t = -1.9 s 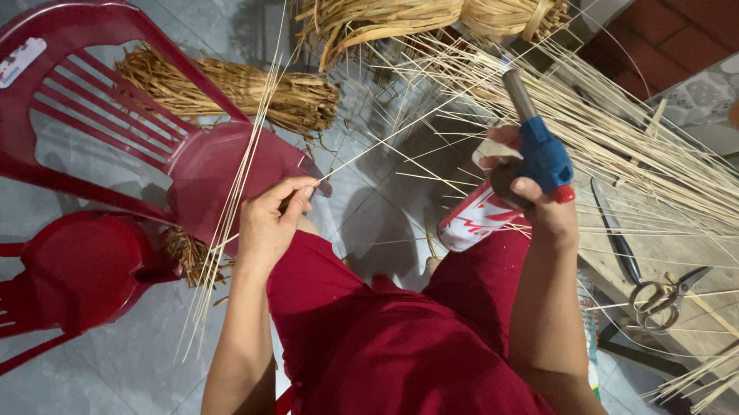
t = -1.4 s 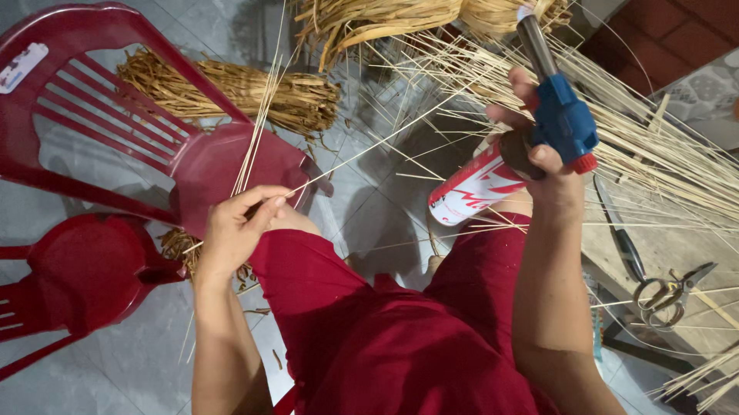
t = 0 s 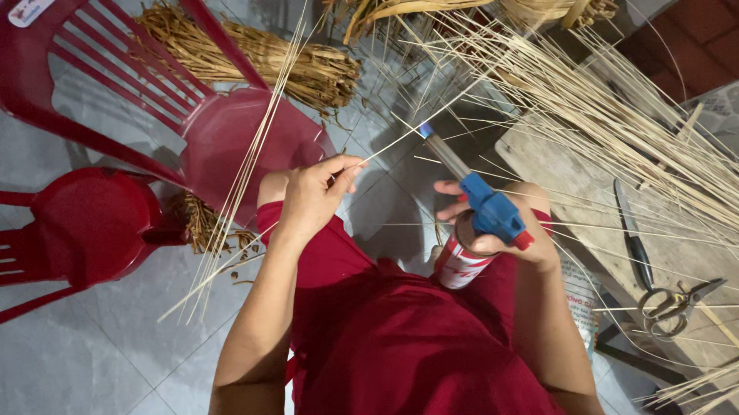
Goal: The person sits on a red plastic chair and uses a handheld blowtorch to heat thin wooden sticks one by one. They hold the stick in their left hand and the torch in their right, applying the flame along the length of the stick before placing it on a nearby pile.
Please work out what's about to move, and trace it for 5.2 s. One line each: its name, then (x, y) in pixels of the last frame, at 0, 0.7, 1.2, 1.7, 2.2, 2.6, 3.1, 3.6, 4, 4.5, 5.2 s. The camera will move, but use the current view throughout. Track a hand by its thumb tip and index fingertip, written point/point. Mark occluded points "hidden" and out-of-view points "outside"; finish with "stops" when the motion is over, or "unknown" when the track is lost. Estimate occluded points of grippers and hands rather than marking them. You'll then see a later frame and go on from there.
blue blowtorch with red and white gas canister: (483, 221) (505, 208) (530, 198) (556, 182) (574, 171) (533, 197) (584, 149) (544, 154) (490, 190) (492, 226) (523, 212)
thin wooden stick: (383, 150) (389, 149) (390, 151) (394, 149) (394, 154) (391, 152) (404, 157) (404, 174) (434, 159) (417, 139) (411, 140)
left hand: (357, 170)/(362, 161) (354, 172)/(359, 163) (353, 175)/(358, 167) (351, 175)/(355, 166) (352, 178)/(356, 168) (349, 179)/(353, 167) (346, 182)/(351, 174) (349, 202)/(358, 187) (387, 183)/(395, 174) (365, 172)/(369, 162) (360, 172)/(364, 162)
right hand: (477, 250)/(451, 190) (502, 226)/(482, 173) (529, 210)/(519, 151) (555, 192)/(547, 133) (576, 177)/(572, 122) (534, 211)/(521, 144) (593, 154)/(596, 85) (547, 160)/(538, 102) (488, 205)/(472, 137) (490, 254)/(465, 202) (524, 224)/(505, 167)

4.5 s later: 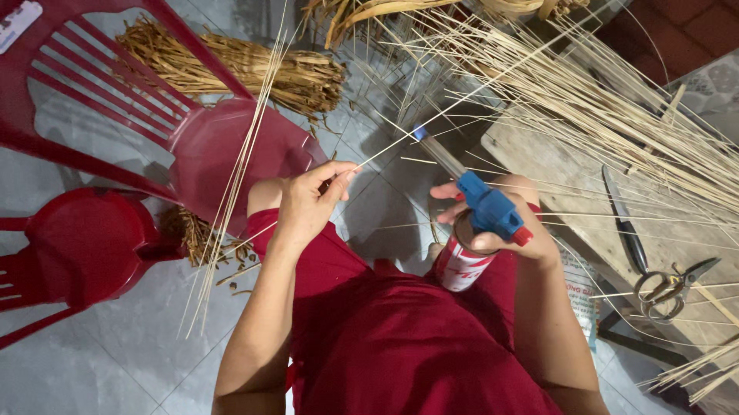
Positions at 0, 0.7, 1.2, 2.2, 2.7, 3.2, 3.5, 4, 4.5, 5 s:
blue blowtorch with red and white gas canister: (479, 221) (509, 206) (538, 193) (589, 170) (616, 158) (634, 148) (637, 144) (573, 172) (568, 167) (564, 163)
thin wooden stick: (401, 139) (395, 141) (399, 142) (415, 143) (419, 143) (420, 143) (419, 144) (415, 144) (395, 134) (390, 134)
left hand: (351, 176)/(355, 165) (347, 176)/(350, 166) (345, 179)/(349, 167) (342, 186)/(348, 174) (341, 188)/(346, 176) (342, 189)/(347, 176) (342, 189)/(347, 176) (340, 189)/(346, 176) (333, 182)/(337, 171) (332, 182)/(338, 172)
right hand: (478, 250)/(452, 199) (510, 218)/(490, 162) (537, 206)/(526, 145) (592, 177)/(590, 121) (625, 158)/(625, 107) (646, 142)/(650, 99) (648, 140)/(649, 98) (581, 179)/(574, 116) (573, 171)/(567, 117) (568, 168)/(562, 115)

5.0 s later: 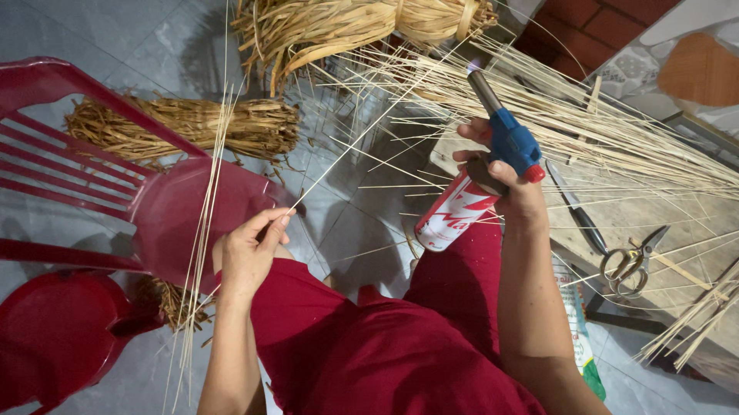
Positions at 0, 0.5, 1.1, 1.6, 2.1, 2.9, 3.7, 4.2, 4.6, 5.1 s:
blue blowtorch with red and white gas canister: (491, 165) (482, 170) (437, 207) (427, 211) (456, 185) (609, 210) (565, 237) (510, 233) (507, 226) (489, 223)
thin wooden stick: (334, 165) (333, 167) (328, 173) (365, 167) (408, 177) (443, 168) (438, 185) hidden hidden hidden
left hand: (286, 220)/(291, 209) (287, 221)/(292, 210) (290, 217)/(293, 206) (357, 186)/(359, 181) (384, 200)/(388, 191) (449, 170)/(452, 167) (435, 195)/(440, 185) (192, 260)/(182, 258) (199, 256)/(192, 263) (194, 268)/(192, 270)
right hand: (493, 170)/(481, 122) (483, 175)/(468, 127) (437, 217)/(413, 170) (426, 230)/(403, 169) (453, 199)/(438, 146) (621, 229)/(607, 158) (588, 222)/(572, 185) (519, 235)/(508, 181) (510, 234)/(498, 177) (481, 235)/(469, 176)

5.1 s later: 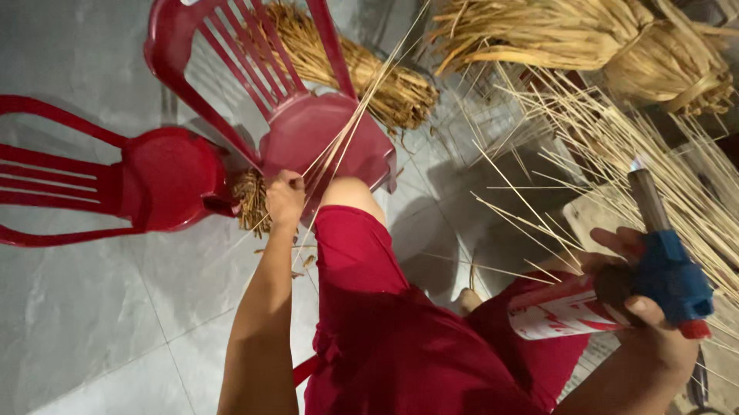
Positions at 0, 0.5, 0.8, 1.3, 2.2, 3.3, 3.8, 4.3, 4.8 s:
blue blowtorch with red and white gas canister: (629, 293) (631, 294) (627, 294) (623, 305) (574, 282) (660, 285) (730, 285) outside outside
thin wooden stick: (323, 153) (300, 129) (254, 87) (415, 119) (476, 166) (514, 174) (520, 179) stops
left hand: (298, 177)/(296, 177) (287, 144)/(286, 142) (241, 121)/(244, 119) (383, 150)/(387, 144) (437, 184)/(441, 178) (437, 195)/(442, 187) stops
right hand: (620, 299)/(629, 238) (625, 301)/(630, 235) (626, 306)/(625, 240) (622, 330)/(603, 251) (564, 307)/(546, 246) (664, 300)/(669, 221) (735, 299)/outside outside outside

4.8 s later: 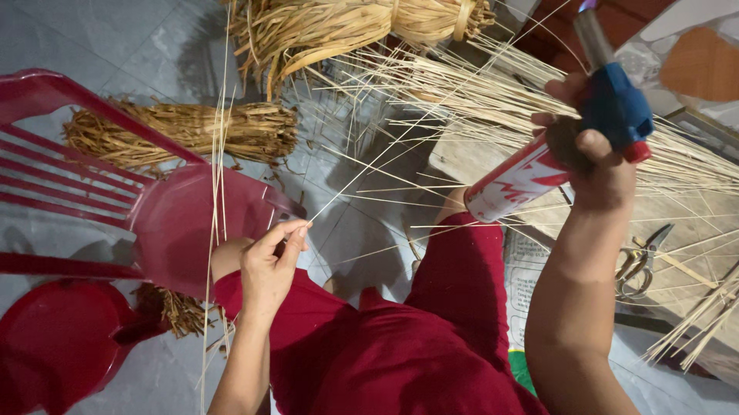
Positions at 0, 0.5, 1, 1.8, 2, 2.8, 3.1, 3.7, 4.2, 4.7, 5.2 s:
blue blowtorch with red and white gas canister: (578, 137) (514, 180) (470, 209) (425, 243) (416, 248) (431, 234) (410, 242) (459, 208) (444, 249) (449, 241) (454, 229)
thin wooden stick: (364, 171) (356, 173) (349, 172) (341, 173) (336, 179) (336, 176) (361, 187) (385, 193) (366, 179) stops
left hand: (302, 231)/(304, 221) (300, 229)/(302, 221) (297, 225)/(298, 216) (302, 221)/(302, 213) (302, 220)/(301, 213) (304, 220)/(302, 212) (332, 223)/(329, 215) (330, 226)/(331, 219) (320, 220)/(319, 214) stops
right hand: (582, 141)/(580, 85) (516, 193)/(500, 131) (472, 224)/(451, 163) (424, 268)/(394, 216) (415, 275)/(388, 222) (432, 249)/(408, 189) (411, 266)/(382, 206) (458, 220)/(440, 158) (442, 274)/(414, 223) (449, 254)/(430, 200) (454, 243)/(435, 189)

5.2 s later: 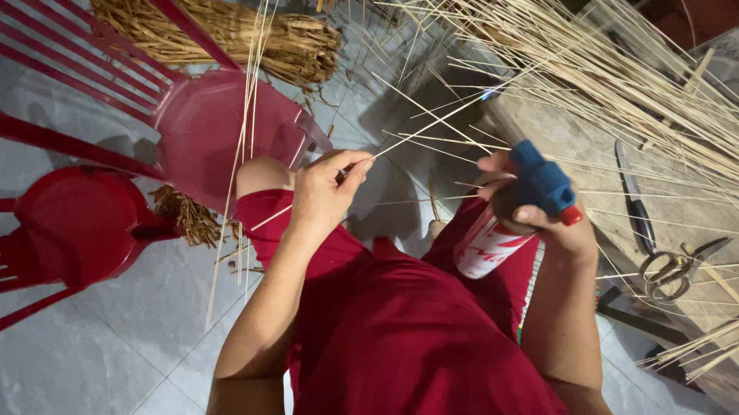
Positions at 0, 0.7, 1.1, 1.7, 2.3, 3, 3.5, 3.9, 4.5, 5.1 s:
blue blowtorch with red and white gas canister: (520, 202) (498, 208) (472, 191) (559, 151) (454, 226) (489, 200) (506, 186) (459, 213) (449, 216) (447, 221)
thin wooden stick: (427, 127) (422, 127) (451, 155) (433, 135) (417, 117) (414, 113) (413, 108) (407, 116) (406, 116) (413, 120)
left hand: (367, 164)/(368, 155) (372, 163)/(370, 155) (410, 182)/(414, 168) (347, 162)/(347, 155) (354, 156)/(354, 147) (355, 156)/(353, 151) (351, 154)/(352, 151) (343, 149)/(340, 138) stops
right hand: (519, 217)/(507, 154) (497, 224)/(483, 166) (467, 209)/(451, 145) (558, 160)/(562, 91) (447, 256)/(419, 202) (487, 211)/(466, 159) (505, 195)/(490, 138) (452, 234)/(429, 177) (441, 239)/(418, 188) (439, 245)/(415, 193)

